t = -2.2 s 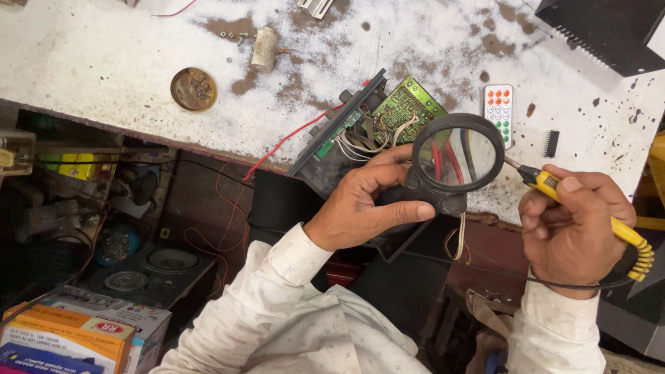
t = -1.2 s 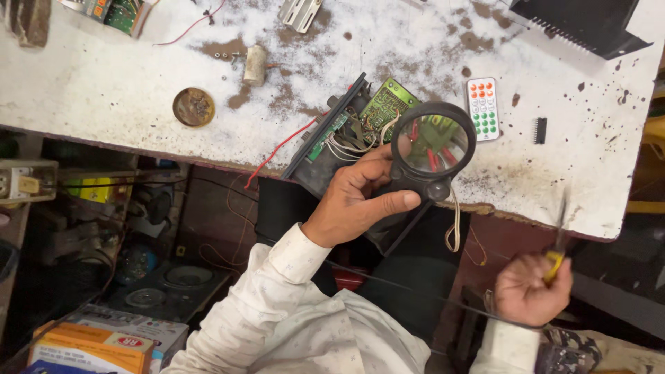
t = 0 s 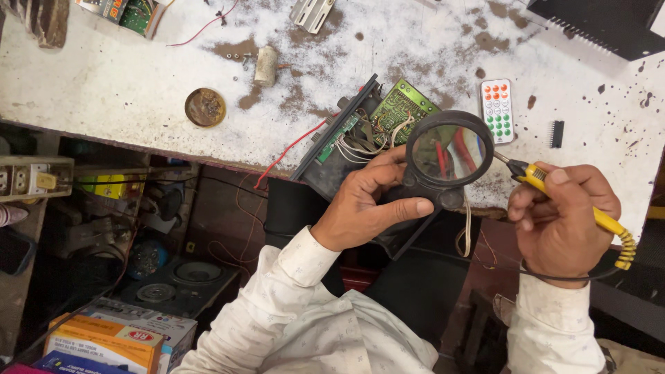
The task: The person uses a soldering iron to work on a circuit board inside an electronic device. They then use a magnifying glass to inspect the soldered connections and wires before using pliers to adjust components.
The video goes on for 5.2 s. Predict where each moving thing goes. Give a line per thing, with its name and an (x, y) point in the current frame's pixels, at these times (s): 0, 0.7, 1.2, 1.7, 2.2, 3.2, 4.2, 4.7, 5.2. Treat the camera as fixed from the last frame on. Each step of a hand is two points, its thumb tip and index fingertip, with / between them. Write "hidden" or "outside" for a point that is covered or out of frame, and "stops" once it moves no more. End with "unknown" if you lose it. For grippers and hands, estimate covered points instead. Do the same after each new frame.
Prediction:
yellow soldering iron: (538, 178) (563, 204) (551, 205) (555, 198) (550, 194) (555, 198) (552, 195) (559, 204) (555, 201)
black magnifying glass: (433, 184) (442, 189) stops
right hand: (559, 177)/(542, 186) (586, 205)/(570, 218) (572, 210)/(556, 217) (578, 199)/(561, 210) (575, 196)/(558, 205) (576, 201)/(560, 207) (573, 200)/(558, 207) (579, 208)/(564, 215) (577, 207)/(562, 214)

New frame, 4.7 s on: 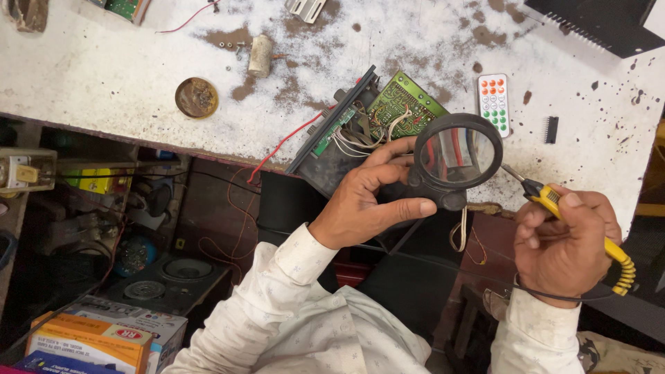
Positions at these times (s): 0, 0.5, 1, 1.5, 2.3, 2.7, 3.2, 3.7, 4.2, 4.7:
yellow soldering iron: (551, 199) (547, 197) (546, 194) (552, 182) (636, 145) (586, 162) (579, 243) (176, 170) (55, 26) (44, 47)
black magnifying glass: (439, 186) (442, 186) (441, 186) (441, 186) (440, 183) (435, 180) (429, 184) (121, 233) (130, 240) (148, 81)
left hand: (428, 213)/(432, 187) (428, 213)/(433, 187) (428, 212)/(433, 186) (427, 212)/(433, 186) (427, 210)/(432, 183) (422, 208)/(429, 182) (402, 223)/(416, 211) (114, 256)/(124, 256) (121, 252)/(137, 252) (155, 101)/(126, 102)
right hand: (571, 204)/(556, 210) (569, 203)/(554, 210) (569, 198)/(554, 207) (573, 180)/(560, 192) (642, 133)/(630, 151) (616, 159)/(610, 169) (585, 241)/(564, 240) (167, 152)/(156, 141) (77, 68)/(25, 12) (309, 244)/(305, 237)

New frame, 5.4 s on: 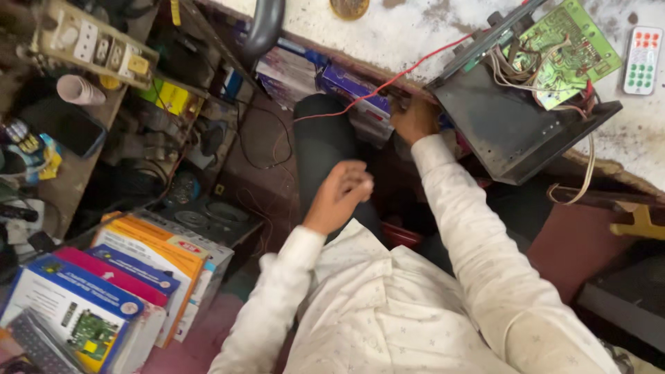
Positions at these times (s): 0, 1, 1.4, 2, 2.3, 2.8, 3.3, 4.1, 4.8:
green circuit board: (567, 54) (567, 54) (567, 54) (567, 54) (567, 54) (567, 54) (567, 54) (567, 54) (548, 62)
wooden tool drawer: (410, 91) (393, 125) (396, 132) (389, 141) (396, 134) (388, 133) (393, 128) (390, 102) hidden
red-handled pliers: hidden (372, 137) (368, 144) (410, 123) (386, 135) (388, 136) (388, 136) hidden hidden
blue-handled cutters: hidden (403, 155) (385, 158) (413, 168) (410, 144) (410, 144) (410, 144) hidden hidden
metal tweezers: hidden hidden hidden hidden hidden hidden hidden (450, 280) (646, 250)
left hand: (372, 176)/(367, 159) (363, 142)/(380, 148) (348, 144)/(380, 147) (331, 142)/(378, 142) (332, 138)/(378, 132) (339, 135)/(388, 142) (356, 129)/(389, 135) (410, 103)/(418, 104) (545, 44)/outside
right hand: (387, 90)/(392, 74) (395, 188)/(393, 170) (365, 163)/(384, 140) (415, 128)/(411, 118) (366, 150)/(375, 130) (413, 98)/(420, 101) (459, 88)/(463, 85) (471, 238)/(464, 234) (653, 260)/(651, 236)

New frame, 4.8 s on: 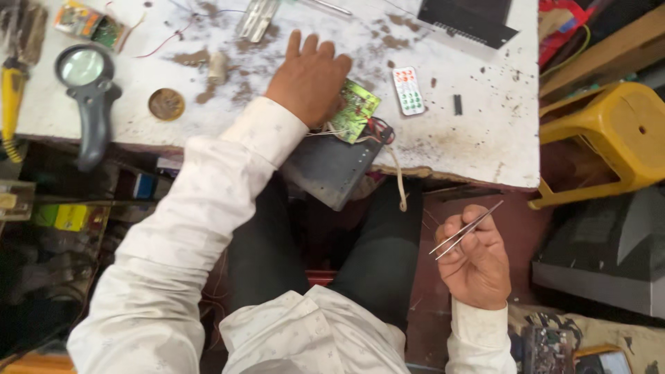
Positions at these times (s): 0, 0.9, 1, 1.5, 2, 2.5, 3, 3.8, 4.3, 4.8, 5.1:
green circuit board: (351, 110) (342, 145) (343, 144) (337, 149) (334, 150) (336, 151) (339, 149) (332, 146) (331, 143) (329, 140) (330, 135)
metal tweezers: (465, 231) (402, 179) (406, 176) (416, 156) (369, 161) (383, 145) (413, 153) (393, 183) (373, 197) (372, 184) (391, 173)
left hand: (338, 99)/(344, 59) (336, 148)/(334, 128) (340, 151)/(336, 126) (342, 161)/(331, 136) (339, 164)/(327, 137) (339, 161)/(329, 133) (339, 162)/(338, 133) (337, 142)/(338, 135) (338, 137)/(335, 133) (339, 134)/(335, 131) (342, 129)/(340, 125)
right hand: (471, 237)/(466, 218) (377, 168)/(387, 164) (380, 165)/(390, 162) (389, 156)/(387, 151) (354, 153)/(356, 148) (357, 148)/(356, 144) (403, 136)/(385, 141) (379, 175)/(390, 173) (363, 176)/(369, 176) (354, 162)/(361, 162) (378, 160)/(389, 159)

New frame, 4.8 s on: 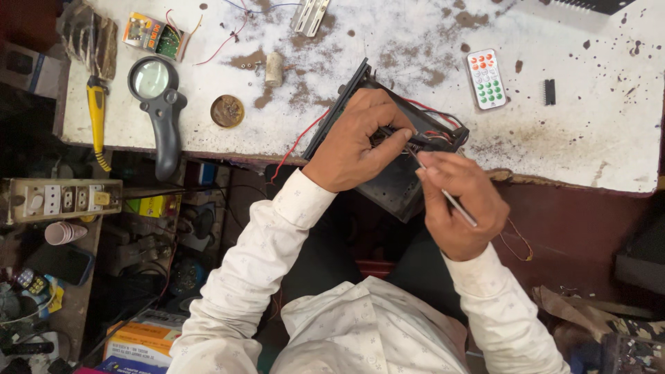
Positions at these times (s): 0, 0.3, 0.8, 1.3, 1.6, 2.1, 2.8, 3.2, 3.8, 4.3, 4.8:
green circuit board: (393, 138) (395, 133) (409, 127) (412, 124) (411, 114) (422, 104) (409, 101) stops
metal tweezers: (445, 192) (469, 182) (508, 134) outside (661, 86) (604, 83) (528, 137) (500, 150) (556, 51) (554, 65) hidden
black IC chip: (550, 91) (550, 91) (550, 91) (550, 91) (550, 91) (548, 87) (460, 149) (436, 160) (397, 173) (418, 162) hidden
black IC chip: (421, 142) (421, 142) (439, 123) (613, 71) (592, 76) (592, 76) (592, 76) (592, 76) (592, 76) (592, 76) hidden
left hand: (406, 134)/(402, 131) (410, 129)/(408, 124) (424, 116)/(425, 111) (426, 148)/(427, 110) (427, 125)/(419, 90) (416, 102)/(415, 59) (441, 141)/(448, 144) (417, 153)/(422, 157) (386, 161)/(392, 166) (405, 164)/(408, 161) (360, 240)/(359, 242)
right hand: (423, 166)/(433, 169) (453, 165)/(468, 165) (450, 128)/(447, 120) (611, 81)/(609, 84) (610, 76)/(615, 78) (547, 95)/(554, 95) (472, 151)/(474, 144) (468, 159)/(462, 157) (566, 65)/(570, 50) (434, 171)/(429, 158) (444, 51)/(442, 45)

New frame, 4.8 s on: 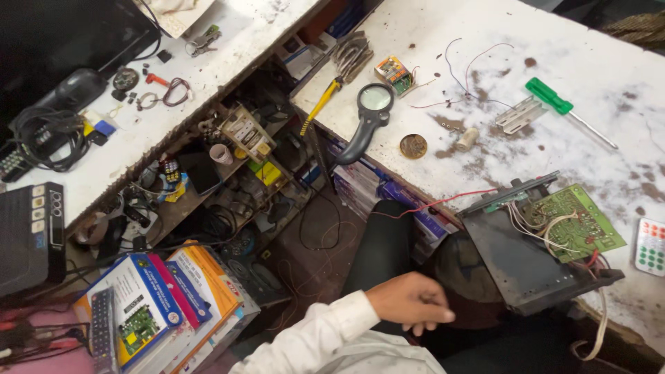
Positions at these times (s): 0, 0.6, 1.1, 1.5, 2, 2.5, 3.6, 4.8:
wooden tool drawer: hidden (432, 199) (438, 206) (429, 233) (427, 234) (423, 243) (425, 246) (432, 240)
left hand: (448, 314)/(441, 316) (436, 222)/(428, 220) (448, 185)/(438, 191) (414, 244)/(406, 241) (406, 250)/(408, 250) (393, 264)/(400, 264) (385, 253)/(403, 254) (363, 243)/(410, 248)
right hand: (618, 209)/(617, 203) (662, 354)/(649, 349) (469, 345)/(472, 338) (454, 269)/(458, 265) (441, 256)/(451, 248) (458, 271)/(462, 265) (398, 275)/(397, 269) (381, 256)/(384, 261)

